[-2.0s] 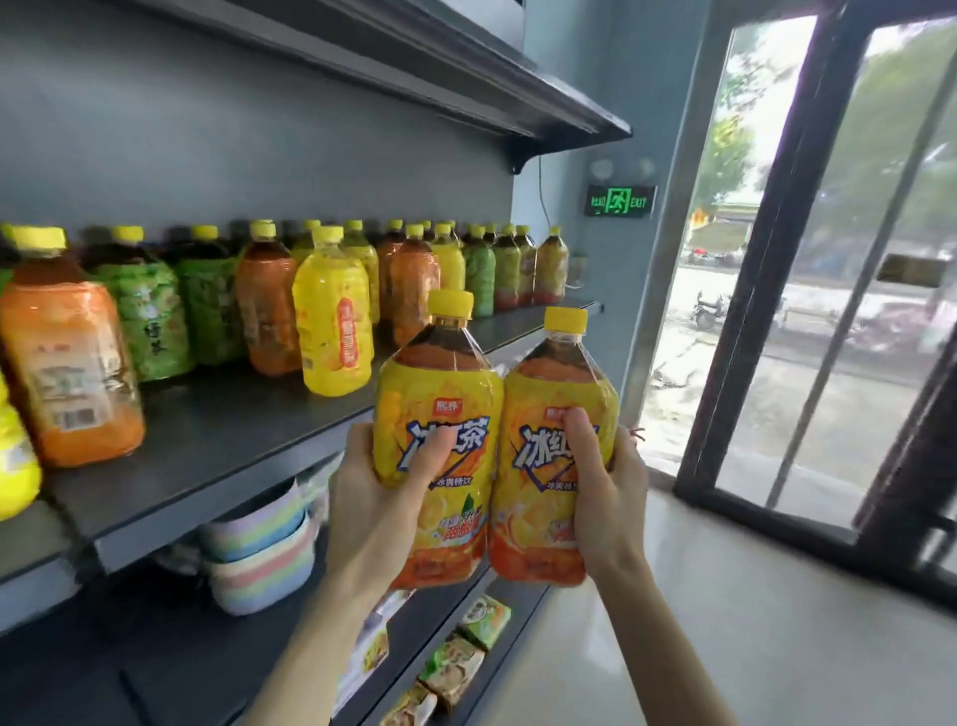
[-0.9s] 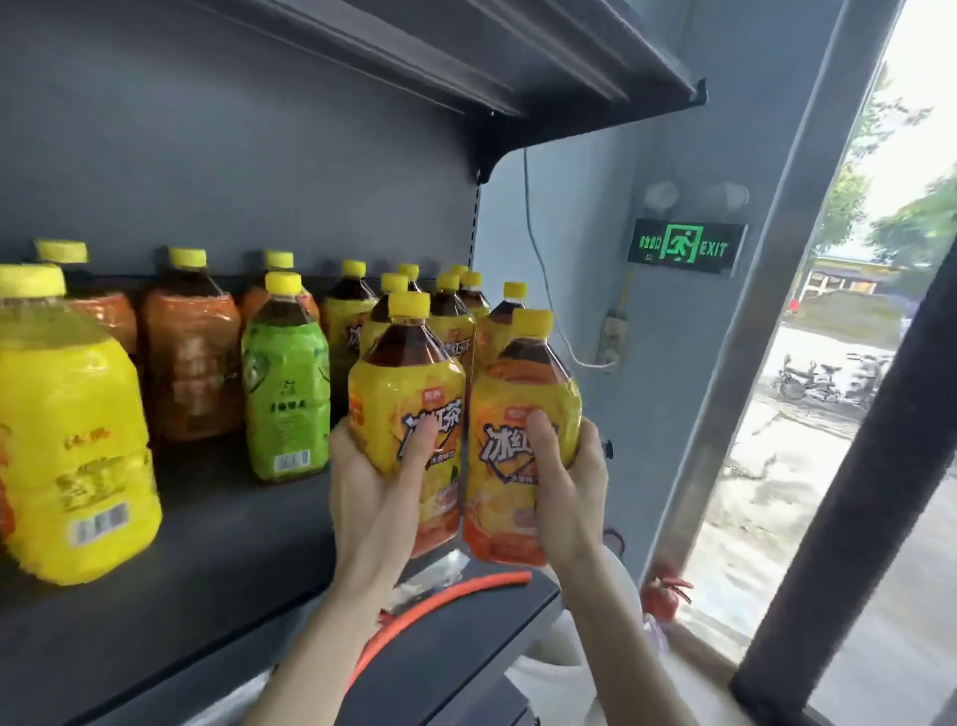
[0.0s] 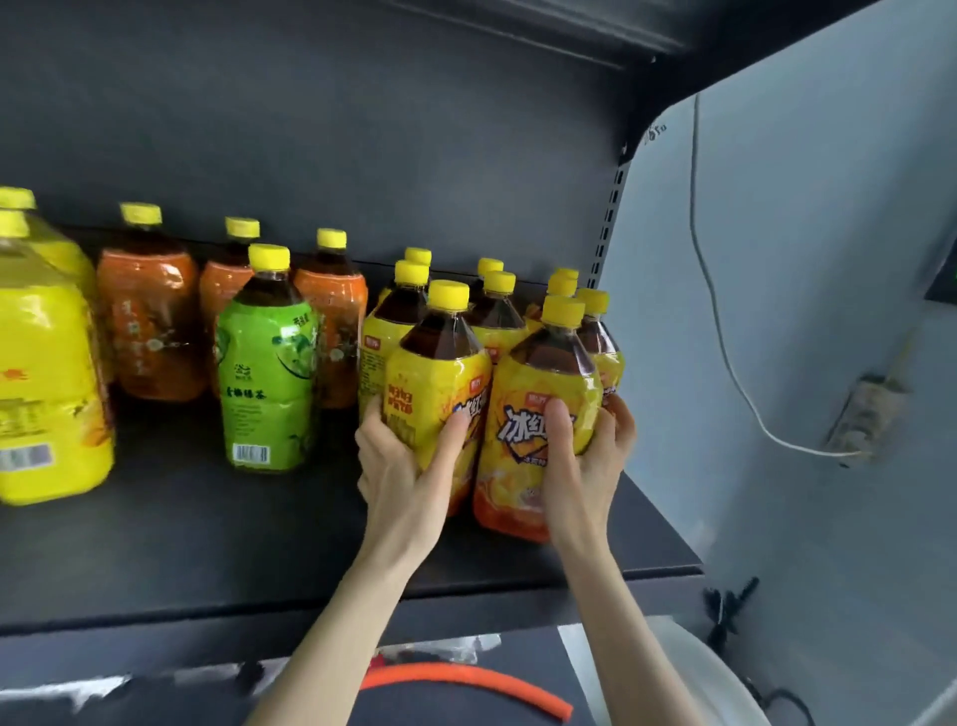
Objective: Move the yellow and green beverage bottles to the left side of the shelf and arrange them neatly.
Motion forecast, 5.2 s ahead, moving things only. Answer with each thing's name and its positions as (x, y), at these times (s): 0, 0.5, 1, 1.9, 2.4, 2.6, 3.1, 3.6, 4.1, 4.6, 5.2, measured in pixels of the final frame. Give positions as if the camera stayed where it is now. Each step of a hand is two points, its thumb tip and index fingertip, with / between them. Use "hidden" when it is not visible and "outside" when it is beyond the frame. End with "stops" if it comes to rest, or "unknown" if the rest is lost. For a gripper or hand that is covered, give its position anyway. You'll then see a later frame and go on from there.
green plum tea bottle: (268, 367) (268, 367) (268, 367) (277, 365) (250, 392) (208, 401) outside outside hidden outside outside
left hand: (467, 418)/(384, 379) (469, 429)/(390, 390) (404, 467)/(394, 455) (68, 401)/outside (58, 404)/outside (28, 415)/outside outside unknown
right hand: (552, 402)/(557, 398) (546, 406)/(579, 391) (548, 439)/(593, 396) (204, 379)/(307, 349) (164, 420)/(281, 365) (77, 415)/(234, 371) outside unknown

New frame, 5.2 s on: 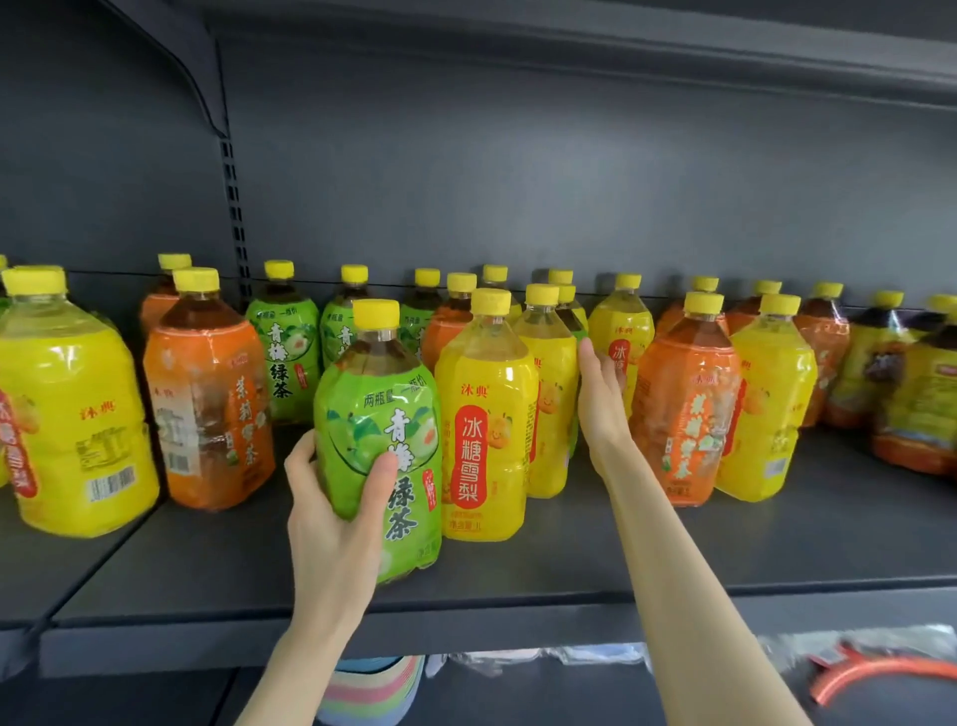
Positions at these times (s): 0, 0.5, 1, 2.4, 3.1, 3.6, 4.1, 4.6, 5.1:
green plum tea bottle: (378, 449) (377, 449) (377, 447) (379, 449) (213, 438) (233, 412) (271, 393) stops
green plum tea bottle: (574, 367) (580, 376) (601, 390) (595, 457) (353, 448) (349, 404) (372, 384) stops
left hand: (389, 463)/(335, 421) (391, 458)/(334, 422) (384, 468)/(334, 420) (390, 464)/(341, 419) (195, 453)/(180, 401) (231, 435)/(196, 393) (268, 413)/(220, 392) (251, 436)/(216, 402) (407, 421)/(410, 405)
right hand: (588, 337)/(593, 339) (565, 319)/(580, 335) (593, 328)/(606, 334) (586, 443)/(617, 426) (316, 436)/(388, 410) (327, 388)/(379, 373) (361, 372)/(408, 358) (364, 401)/(386, 391) (461, 421)/(530, 389)

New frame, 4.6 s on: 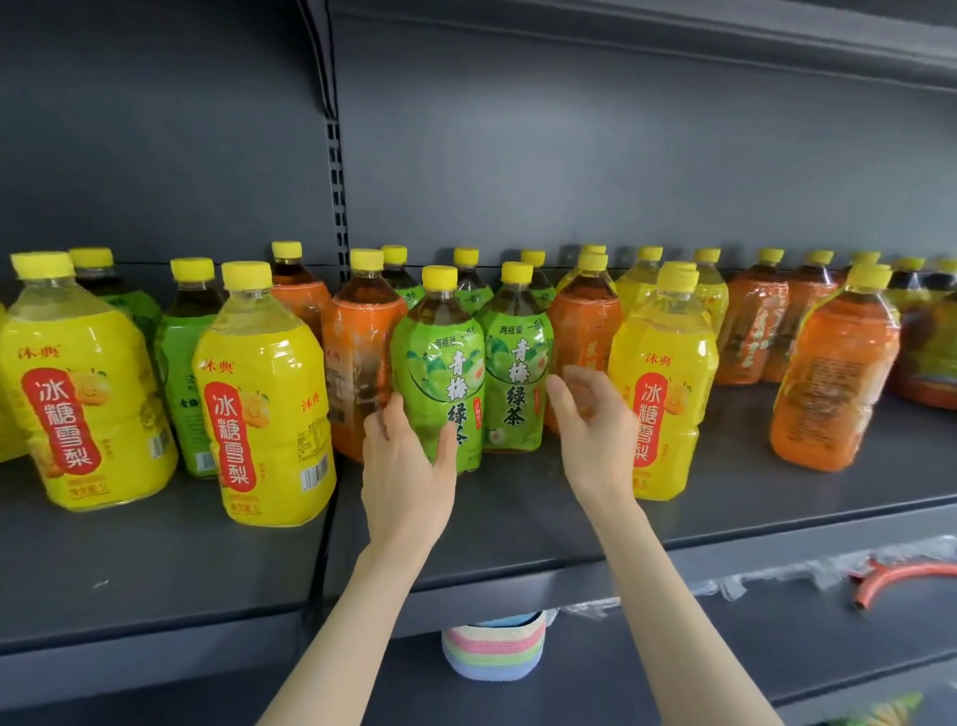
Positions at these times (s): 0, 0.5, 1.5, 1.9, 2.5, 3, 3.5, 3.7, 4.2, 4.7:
yellow pear drink bottle: (661, 386) (661, 386) (654, 398) (709, 388) (697, 358) (687, 352) stops
yellow pear drink bottle: (734, 336) (734, 336) (746, 380) (789, 372) (754, 344) (736, 339) (748, 297) stops
orange jasmine honey tea bottle: (836, 371) (836, 371) (836, 371) (836, 371) (836, 371) (836, 371) (836, 371) (844, 362) (791, 379) (777, 375)
left hand: (446, 416)/(395, 387) (616, 391)/(593, 378) (670, 384)/(612, 373) (710, 368)/(682, 359) (707, 343)/(665, 336) (703, 341)/(651, 329) (697, 374)/(648, 349) (696, 378)/(649, 351) (688, 375)/(654, 359) (639, 285)/(568, 261)
right hand: (551, 377)/(559, 367) (671, 387)/(692, 357) (760, 364)/(739, 343) (799, 360)/(769, 338) (769, 317)/(744, 315) (743, 327)/(742, 312) (874, 352)/(886, 333) (844, 356)/(911, 323) (819, 373)/(831, 333) (799, 373)/(816, 333)

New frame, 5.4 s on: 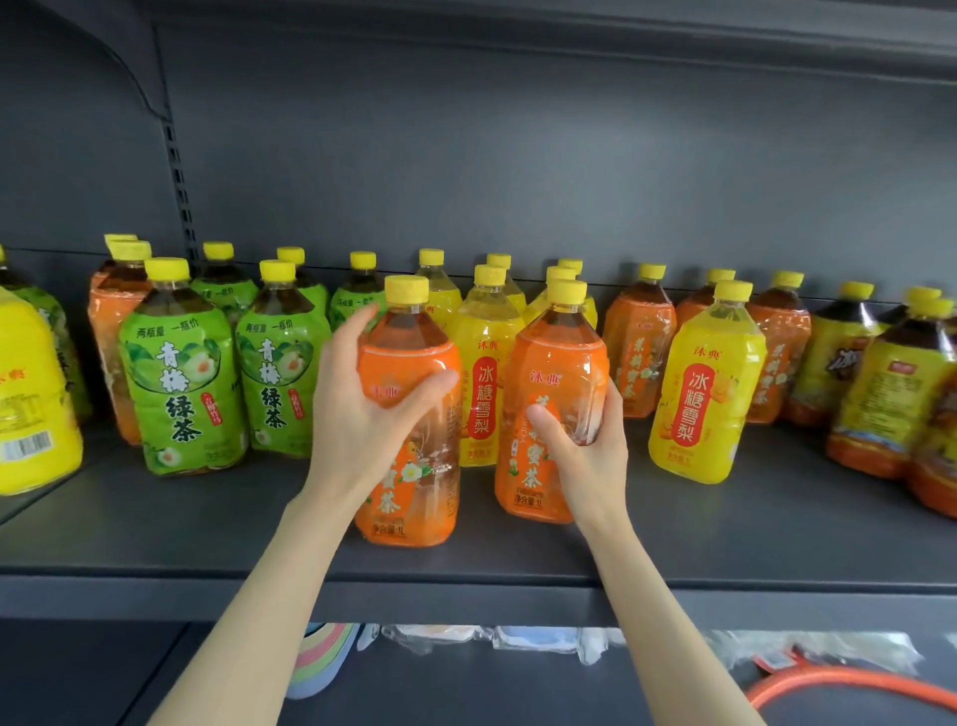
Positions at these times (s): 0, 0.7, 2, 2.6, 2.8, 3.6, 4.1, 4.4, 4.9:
orange jasmine honey tea bottle: (553, 407) (727, 430) (754, 355) stops
orange jasmine honey tea bottle: (408, 416) (617, 427) (796, 422) (804, 402) (805, 401) (816, 404) stops
yellow pear drink bottle: (707, 386) (707, 386) (707, 386) (703, 387) (708, 396) (612, 463) (141, 500) (81, 427) (77, 390)
left hand: (455, 373)/(385, 306) (690, 421)/(596, 364) (825, 394)/(789, 370) (740, 382)/(679, 361) (747, 390)/(678, 364) (604, 461)/(581, 400) outside/(76, 471) outside (9, 379)/outside
right hand: (532, 408)/(584, 364) (743, 432)/(745, 405) (836, 428)/(806, 389) (855, 399)/(829, 367) (844, 409)/(859, 371) (659, 423)/(615, 381) (139, 446)/(181, 412) (71, 383)/(114, 362) (72, 358)/(105, 345)

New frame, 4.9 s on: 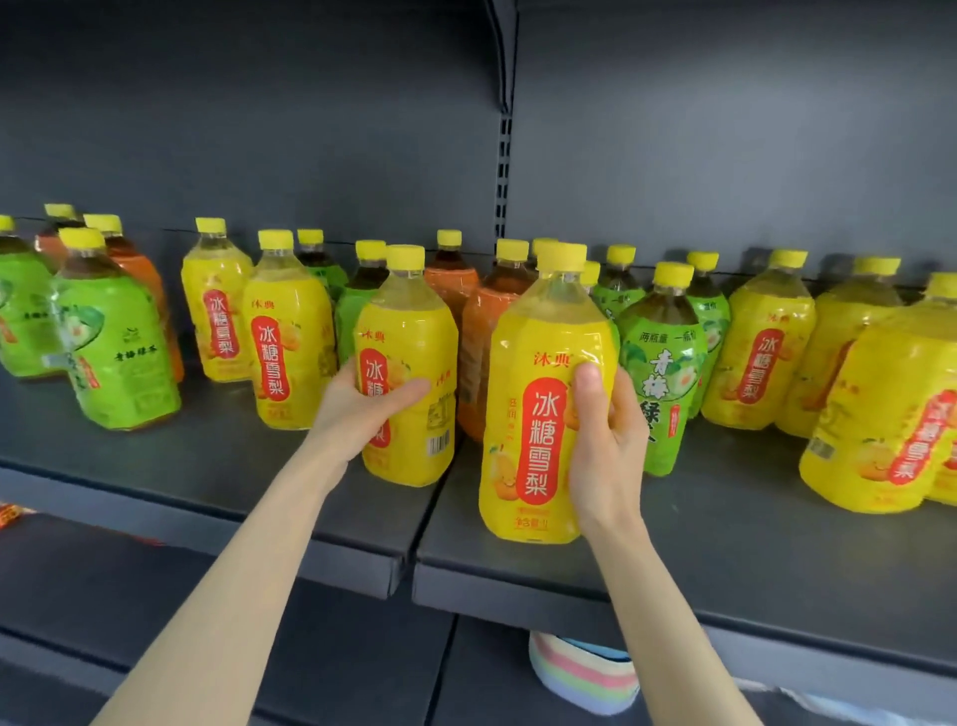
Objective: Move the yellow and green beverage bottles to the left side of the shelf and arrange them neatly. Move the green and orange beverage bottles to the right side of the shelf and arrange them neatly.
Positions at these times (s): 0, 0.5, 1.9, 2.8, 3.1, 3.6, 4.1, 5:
yellow pear drink bottle: (546, 401) (632, 433) outside stops
yellow pear drink bottle: (407, 371) (469, 402) (877, 418) stops
green plum tea bottle: (356, 307) (356, 307) (356, 307) (356, 307) (356, 307) (356, 307) (356, 307) (285, 369)
left hand: (426, 376)/(393, 344) (497, 405)/(460, 353) outside/(815, 380) (929, 467)/(928, 462) (681, 506)/(691, 500) (186, 498)/(191, 478) (257, 355)/(222, 313) (182, 382)/(192, 350)
right hand: (582, 374)/(561, 356) (678, 400)/(659, 386) outside outside (828, 493)/(798, 486) (347, 471)/(340, 458) (305, 347)/(360, 310) (246, 347)/(322, 321)

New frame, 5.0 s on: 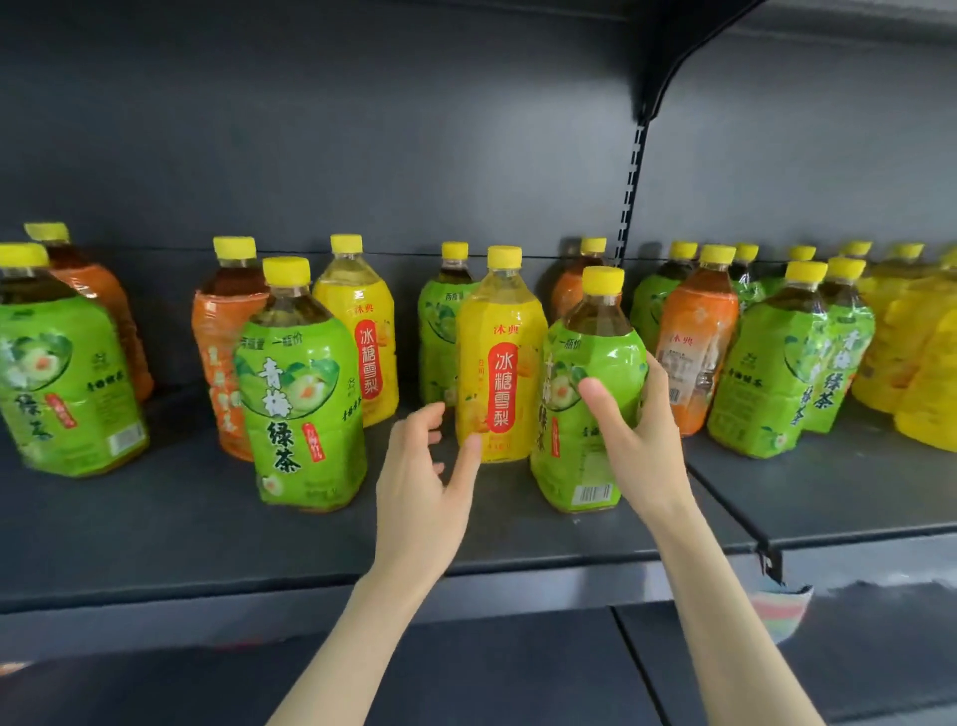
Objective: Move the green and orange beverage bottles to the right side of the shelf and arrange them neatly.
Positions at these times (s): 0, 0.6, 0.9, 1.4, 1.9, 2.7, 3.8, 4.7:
green plum tea bottle: (589, 397) (495, 414) (472, 416) (474, 422) (820, 474) outside (903, 372) outside
green plum tea bottle: (301, 394) (303, 393) (335, 417) (342, 426) (662, 483) (953, 418) (888, 383) (911, 385)
left hand: (478, 433)/(445, 395) (354, 409)/(242, 383) (360, 450)/(289, 398) (358, 440)/(314, 405) (706, 497)/(611, 456) outside/(866, 398) (914, 398)/(776, 373) (708, 412)/(717, 413)
right hand: (586, 380)/(616, 341) (464, 398)/(541, 362) (490, 430)/(532, 385) (447, 434)/(479, 399) (858, 494)/(796, 450) outside (904, 387)/(900, 357) (806, 388)/(797, 392)

